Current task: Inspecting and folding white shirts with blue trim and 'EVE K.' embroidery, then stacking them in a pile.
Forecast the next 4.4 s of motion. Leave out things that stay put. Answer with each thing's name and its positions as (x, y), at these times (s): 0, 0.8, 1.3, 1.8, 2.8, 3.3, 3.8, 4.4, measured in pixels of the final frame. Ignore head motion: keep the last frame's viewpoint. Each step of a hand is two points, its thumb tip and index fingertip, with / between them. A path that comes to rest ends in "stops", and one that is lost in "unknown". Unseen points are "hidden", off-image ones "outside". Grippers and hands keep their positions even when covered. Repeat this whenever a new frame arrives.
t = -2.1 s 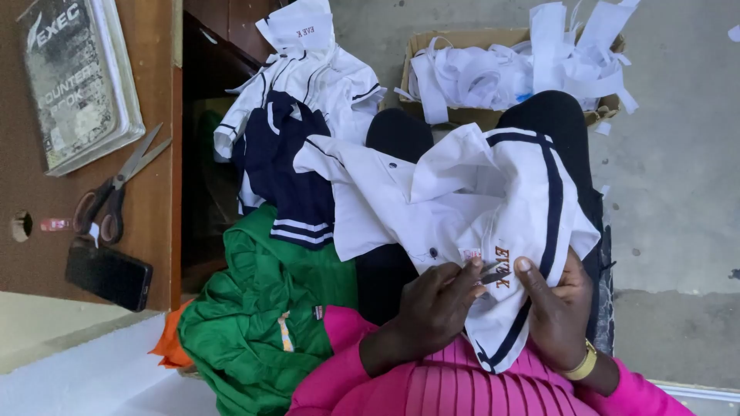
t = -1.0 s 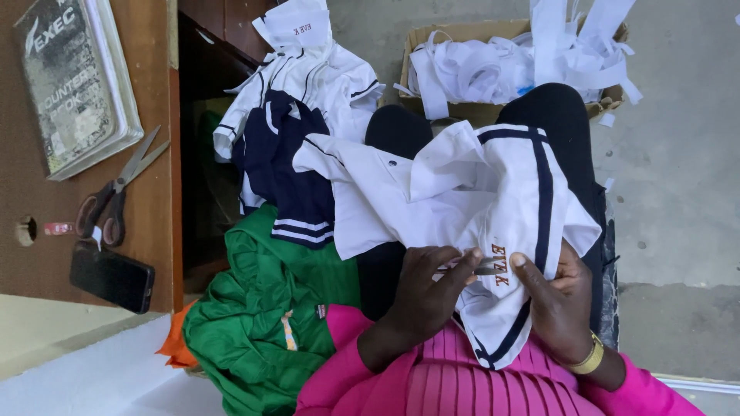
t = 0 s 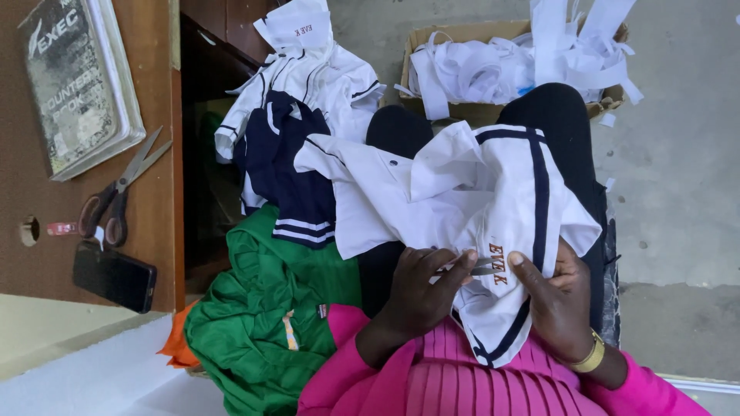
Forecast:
small thread snips: (476, 267) (474, 263) (473, 264) (476, 265) (474, 266) (472, 264) (472, 261) (456, 271)
left hand: (469, 269)/(471, 253) (463, 261)/(464, 254) (460, 263)/(467, 254) (467, 266)/(469, 251) (460, 268)/(466, 251) (464, 267)/(464, 252) (464, 261)/(466, 249) (486, 301)/(462, 248)

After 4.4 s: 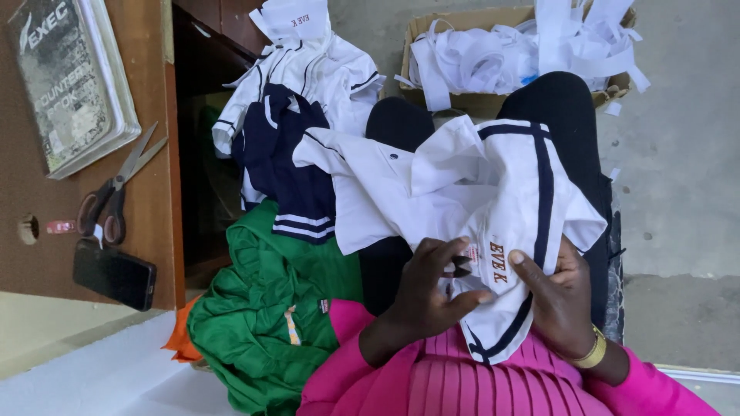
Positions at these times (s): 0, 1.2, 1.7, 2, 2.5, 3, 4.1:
small thread snips: (457, 266) (478, 262) (479, 260) (480, 261) (477, 257) stops
left hand: (488, 296)/(463, 243) (476, 271)/(477, 243) (478, 267)/(475, 248) (478, 264)/(477, 248) (470, 264)/(470, 240) (471, 267)/(472, 241) (463, 256)/(465, 241)
right hand: (514, 253)/(516, 236) (516, 249)/(514, 221) (513, 253)/(508, 237) (516, 253)/(509, 232) (517, 251)/(515, 219) stops

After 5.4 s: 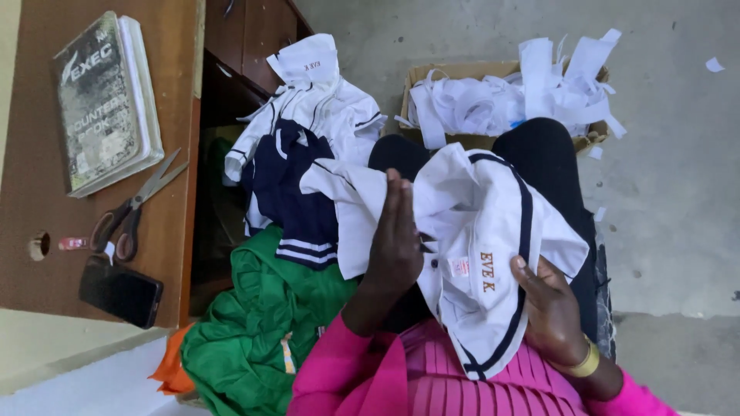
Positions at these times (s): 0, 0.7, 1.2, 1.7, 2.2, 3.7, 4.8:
white sailor shirt with navy trim: (468, 231) (459, 226) (440, 229) (423, 231) (424, 229) (430, 216) (423, 215)
small thread snips: hidden hidden (467, 341) (361, 300) (348, 221) hidden hidden
small white backing scrap: hidden hidden hidden hidden hidden (440, 234) (451, 246)
left hand: (412, 221)/(408, 187) (451, 291)/(473, 279) (477, 343)/(487, 329) (353, 318)/(409, 313) (341, 200)/(342, 188) (429, 236)/(433, 227) (465, 252)/(458, 260)
right hand: (517, 257)/(497, 242) (511, 278)/(516, 244) (541, 220)/(510, 184) (456, 233)/(440, 201) (482, 214)/(467, 215) (472, 224)/(465, 250) (478, 254)/(478, 261)

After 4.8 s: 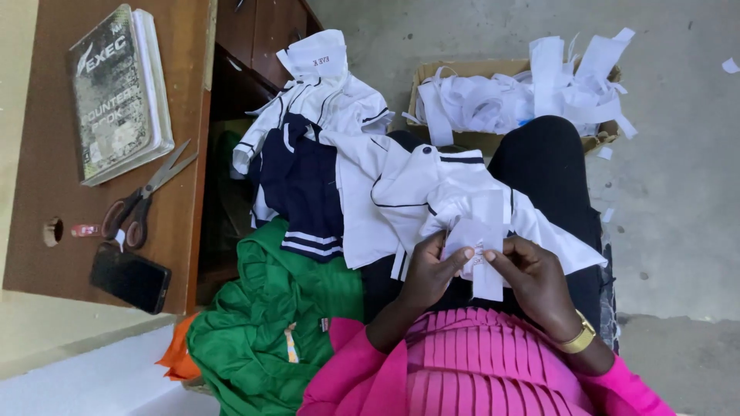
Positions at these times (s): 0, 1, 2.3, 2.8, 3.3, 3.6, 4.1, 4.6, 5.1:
white sailor shirt with navy trim: (434, 208) (441, 205) (434, 166) (441, 176) (428, 174) (441, 180) (444, 177) (464, 219) (453, 168)
small thread snips: hidden hidden (432, 185) (450, 186) (418, 219) (414, 206) hidden hidden hidden
long white backing strip: (489, 248) (553, 190) (530, 80) stops
small white backing scrap: (460, 240) (443, 224) hidden hidden (451, 221) (447, 219) (439, 238) (469, 305) hidden
left hand: (474, 247)/(466, 255) (445, 230)/(457, 234) (444, 178)/(454, 175) (474, 187)/(474, 183) (449, 217)/(449, 215) (446, 213)/(447, 216) (460, 244)/(436, 234) (463, 309)/(435, 306) (446, 232)/(465, 229)
right hand: (487, 250)/(486, 256) (547, 203)/(540, 191) (521, 86)/(529, 81) (468, 220)/(462, 232) (474, 240)/(485, 200) (462, 246)/(453, 234) (456, 242)/(450, 246) (475, 318)/(505, 311) (505, 178)/(492, 155)

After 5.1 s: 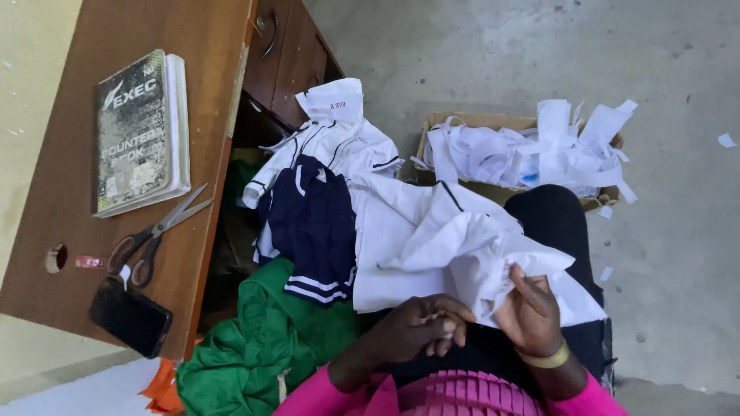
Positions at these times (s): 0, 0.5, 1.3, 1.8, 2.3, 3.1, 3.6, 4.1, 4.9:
white sailor shirt with navy trim: (462, 248) (458, 244) (464, 249) (459, 259) (468, 268) (466, 255) (495, 305) (507, 282) (462, 258)
small thread snips: hidden (466, 301) (465, 326) (465, 342) (480, 171) hidden hidden hidden hidden
small white backing scrap: hidden hidden (474, 334) (462, 365) hidden hidden hidden hidden hidden
left hand: (455, 322)/(473, 319) (483, 303)/(477, 288) (494, 318)/(464, 330) (485, 372)/(478, 371) (490, 140)/(496, 145) (471, 340)/(455, 337) (452, 295)/(451, 263) (381, 278)/(390, 268) (459, 312)/(469, 312)
right hand: (514, 267)/(502, 240) (499, 281)/(509, 251) (475, 299)/(470, 297) (499, 338)/(493, 313) (450, 335)/(468, 303) (591, 213)/(591, 218) (609, 295)/(608, 283) (650, 275)/(654, 270) (482, 288)/(471, 277)

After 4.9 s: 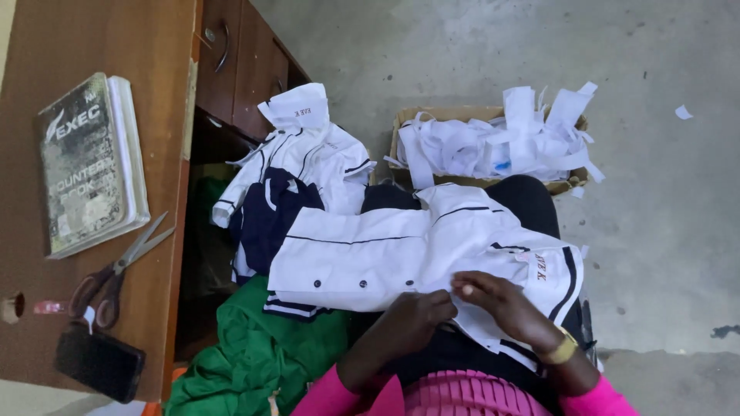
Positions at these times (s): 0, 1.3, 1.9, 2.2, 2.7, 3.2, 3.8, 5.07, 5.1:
left hand: (441, 316)/(450, 315) (453, 308)/(459, 294) (449, 297)/(458, 280) (449, 283)/(453, 281) (451, 285)/(451, 286) (460, 291)/(458, 295) (466, 298)/(463, 294) (464, 299)/(460, 289) (465, 299)/(461, 288)
right hand: (462, 289)/(451, 278) (468, 305)/(459, 282) (468, 284)/(471, 313) (462, 326)/(461, 304) (466, 302)/(465, 286) (473, 293)/(464, 295) (477, 297)/(481, 290) (472, 290)/(483, 281) (472, 289)/(482, 279)

